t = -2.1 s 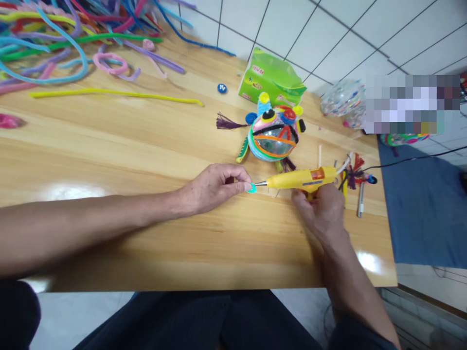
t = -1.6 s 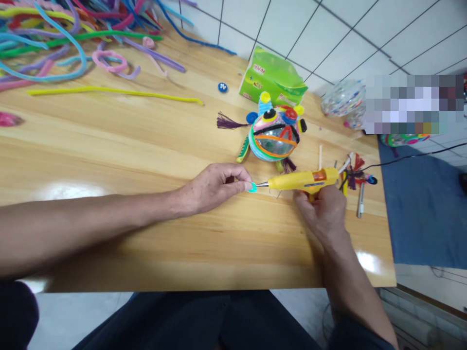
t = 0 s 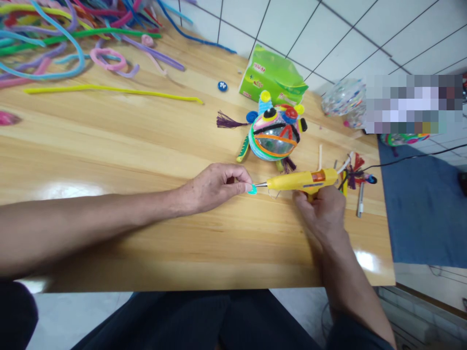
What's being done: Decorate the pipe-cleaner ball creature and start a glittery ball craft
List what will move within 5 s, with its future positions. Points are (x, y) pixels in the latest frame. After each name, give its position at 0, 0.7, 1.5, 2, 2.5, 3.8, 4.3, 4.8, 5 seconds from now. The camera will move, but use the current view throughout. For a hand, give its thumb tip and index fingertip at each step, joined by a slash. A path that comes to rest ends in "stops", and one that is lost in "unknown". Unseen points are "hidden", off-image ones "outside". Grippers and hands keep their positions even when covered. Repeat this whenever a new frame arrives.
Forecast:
yellow hot glue gun: (307, 181) (309, 181) (345, 127) (339, 130) stops
small teal pipe-cleaner coil: (252, 190) (253, 186) (251, 182) (254, 180) (251, 179) (251, 182) (255, 181) (253, 181) (252, 179)
left hand: (250, 188)/(247, 193) (252, 184)/(247, 189) (254, 181)/(246, 185) (255, 181)/(247, 183) (257, 177)/(246, 180) (259, 183)/(244, 183) (258, 183)/(244, 183) (260, 182)/(245, 182) (260, 178)/(246, 181)
right hand: (299, 191)/(308, 198) (300, 191)/(310, 200) (334, 137)/(337, 135) (338, 181)/(333, 169) (220, 286)/(224, 309) unknown

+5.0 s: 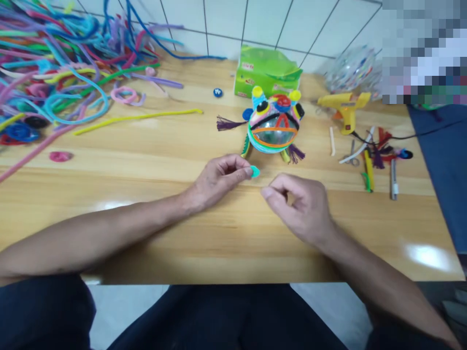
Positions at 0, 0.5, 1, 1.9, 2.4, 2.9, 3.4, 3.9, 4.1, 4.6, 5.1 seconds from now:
right hand: (260, 189)/(270, 204) (254, 177)/(258, 184) (255, 179)/(258, 187) (252, 178)/(261, 189) unknown

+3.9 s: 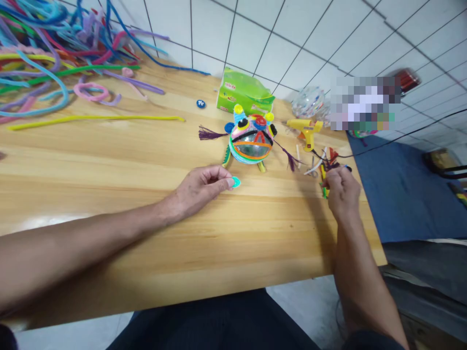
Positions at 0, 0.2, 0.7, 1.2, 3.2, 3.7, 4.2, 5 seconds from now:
small teal pipe-cleaner coil: (235, 183) (236, 182) (236, 182) (238, 184) hidden (244, 184) (240, 187) (241, 190)
right hand: (328, 172)/(324, 184) (322, 170)/(328, 168) (259, 190)/(262, 196) (236, 190)/(241, 200) (233, 199)/(232, 203) (253, 182)/(247, 187) (242, 188)/(243, 192) (247, 186)/(248, 193)

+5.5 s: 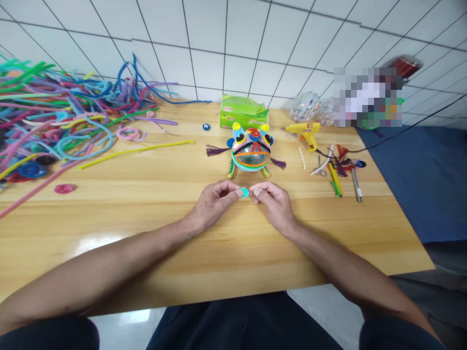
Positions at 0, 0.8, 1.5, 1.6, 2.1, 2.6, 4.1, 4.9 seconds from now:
right hand: (254, 189)/(249, 191) (260, 189)/(254, 199) (257, 198)/(256, 204) (258, 199)/(256, 203) (257, 196)/(256, 200) (257, 195)/(254, 199) (245, 198)/(248, 203) (247, 199)/(249, 196)

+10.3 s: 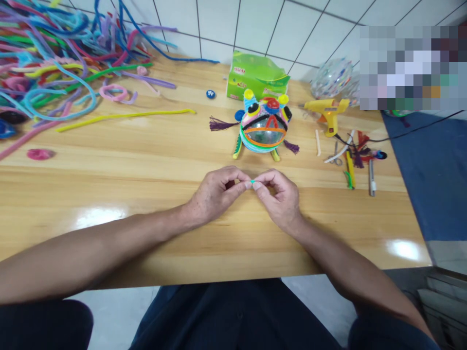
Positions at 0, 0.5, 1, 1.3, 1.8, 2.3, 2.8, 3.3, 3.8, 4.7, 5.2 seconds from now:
small teal pipe-cleaner coil: (252, 182) (253, 181) (253, 183) (253, 183) (253, 182) (253, 182) (253, 185) (252, 183) (250, 191) (252, 200) (253, 193)
left hand: (251, 183)/(249, 187) (250, 182)/(248, 186) (251, 185)/(250, 189) (251, 185)/(250, 189) (250, 184)/(249, 188) (250, 184)/(250, 188) (251, 186)/(251, 191) (249, 182)/(248, 188) (249, 190)/(248, 193) (253, 199)/(252, 202) (253, 193)/(251, 196)
right hand: (255, 183)/(254, 186) (253, 184)/(253, 184) (257, 182)/(255, 189) (256, 183)/(256, 190) (255, 185)/(254, 186) (255, 185)/(254, 188) (257, 186)/(256, 194) (255, 187)/(253, 188) (256, 188)/(253, 193) (255, 195)/(260, 201) (260, 186)/(261, 187)

